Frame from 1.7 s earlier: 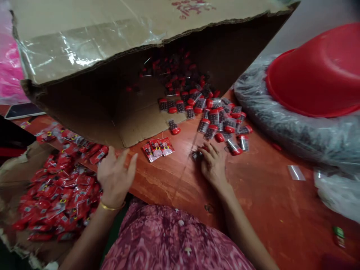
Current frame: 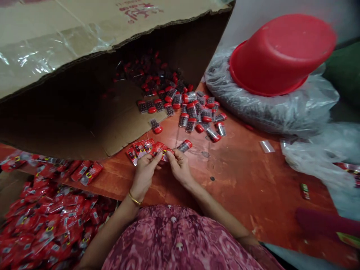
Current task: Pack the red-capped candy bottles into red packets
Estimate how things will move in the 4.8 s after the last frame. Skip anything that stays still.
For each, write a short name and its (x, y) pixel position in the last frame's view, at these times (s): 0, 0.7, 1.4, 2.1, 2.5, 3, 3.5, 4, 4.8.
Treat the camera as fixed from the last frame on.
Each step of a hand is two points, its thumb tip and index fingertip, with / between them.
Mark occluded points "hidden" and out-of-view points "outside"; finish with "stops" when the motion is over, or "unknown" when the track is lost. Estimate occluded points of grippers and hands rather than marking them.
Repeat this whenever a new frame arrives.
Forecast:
red-capped candy bottle: (184, 146) (186, 149) (186, 164) (183, 157) (178, 154) hidden hidden hidden hidden
red candy packet: (161, 151) (165, 152) (168, 158) (169, 145) (167, 146) (161, 151) (99, 169) stops
red-capped candy bottle: (201, 127) (201, 127) (201, 127) (201, 127) (201, 127) (201, 127) (194, 136) (184, 147) (182, 146)
red-capped candy bottle: (213, 134) (213, 134) (213, 134) (213, 134) (213, 134) (213, 134) (215, 140) (208, 141) (208, 141)
left hand: (164, 152)/(163, 155) (166, 147)/(163, 153) (171, 154)/(170, 163) (175, 155)/(177, 155) (176, 150)/(179, 157) (170, 158)/(172, 163) (102, 171)/(98, 182) (150, 152)/(150, 146) (153, 148)/(156, 147)
right hand: (169, 152)/(168, 161) (186, 152)/(190, 148) (185, 166)/(186, 166) (183, 159)/(181, 156) (180, 158)/(179, 156) (163, 160)/(174, 160) (192, 139)/(194, 131) (188, 149)/(189, 139) (160, 153)/(157, 152)

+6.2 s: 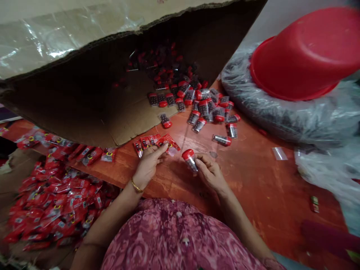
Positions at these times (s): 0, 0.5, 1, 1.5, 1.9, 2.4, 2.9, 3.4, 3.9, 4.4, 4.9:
red-capped candy bottle: (191, 160) (192, 160) (183, 159) (184, 156) (183, 158) (183, 154) (184, 149) (181, 150) hidden hidden hidden
red candy packet: (169, 144) (171, 145) (172, 144) (172, 147) (171, 149) (167, 143) (169, 141) (171, 143) (161, 147) (138, 155) (116, 164)
red-capped candy bottle: (222, 140) (222, 140) (222, 140) (222, 140) (222, 140) (222, 140) (222, 140) (222, 140) (222, 140) (220, 141) (211, 143)
left hand: (170, 143)/(165, 149) (171, 143)/(166, 149) (174, 143)/(168, 150) (175, 144)/(170, 151) (175, 145)/(170, 153) (176, 148)/(172, 151) (181, 148)/(178, 153) (180, 148)/(178, 154) (172, 155)/(169, 162) unknown
right hand: (196, 159)/(189, 159) (192, 166)/(192, 159) (190, 164)/(182, 161) (191, 162)/(183, 159) (191, 165)/(181, 162) (185, 162)/(188, 145) (188, 154)/(183, 154) (179, 158)/(178, 162) (166, 156)/(170, 165) (211, 142)/(214, 139) (200, 150)/(203, 143)

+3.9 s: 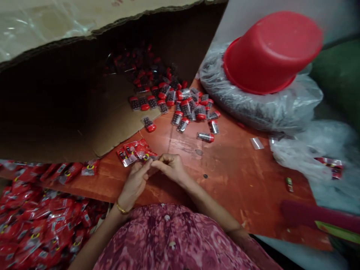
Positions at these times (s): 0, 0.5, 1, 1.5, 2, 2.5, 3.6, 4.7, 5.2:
red candy packet: (146, 153) (123, 165) (99, 178) stops
red-capped candy bottle: (206, 137) (204, 139) (195, 143) (196, 145) (196, 145) (196, 145) (192, 146) (180, 166) (180, 164)
red candy packet: hidden (144, 148) (146, 147) (152, 146) (165, 152) (172, 143) (161, 149) (165, 154) (165, 152)
red candy packet: hidden hidden hidden hidden (160, 144) (157, 131) (160, 130) stops
right hand: (151, 162)/(157, 171) (196, 141)/(199, 138) (187, 150)/(189, 143) (172, 154)/(170, 149) (170, 148)/(168, 157) (178, 141)/(180, 153) (191, 149)/(192, 148) (179, 166)/(180, 164) (180, 164)/(179, 161)

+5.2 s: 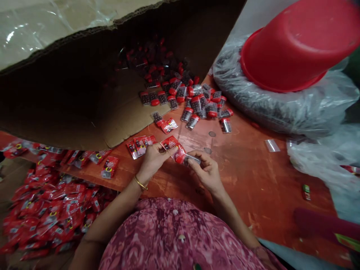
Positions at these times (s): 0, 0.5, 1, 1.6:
red-capped candy bottle: (187, 159) (181, 150) hidden hidden
red candy packet: (173, 147) (172, 143) (167, 147) (102, 157)
left hand: (179, 149)/(176, 149) (181, 148)/(178, 149) (175, 153)/(174, 159) (112, 154)/(97, 153)
right hand: (187, 160)/(186, 157) (183, 154)/(181, 153) (168, 157)/(177, 154) (190, 138)/(190, 136)

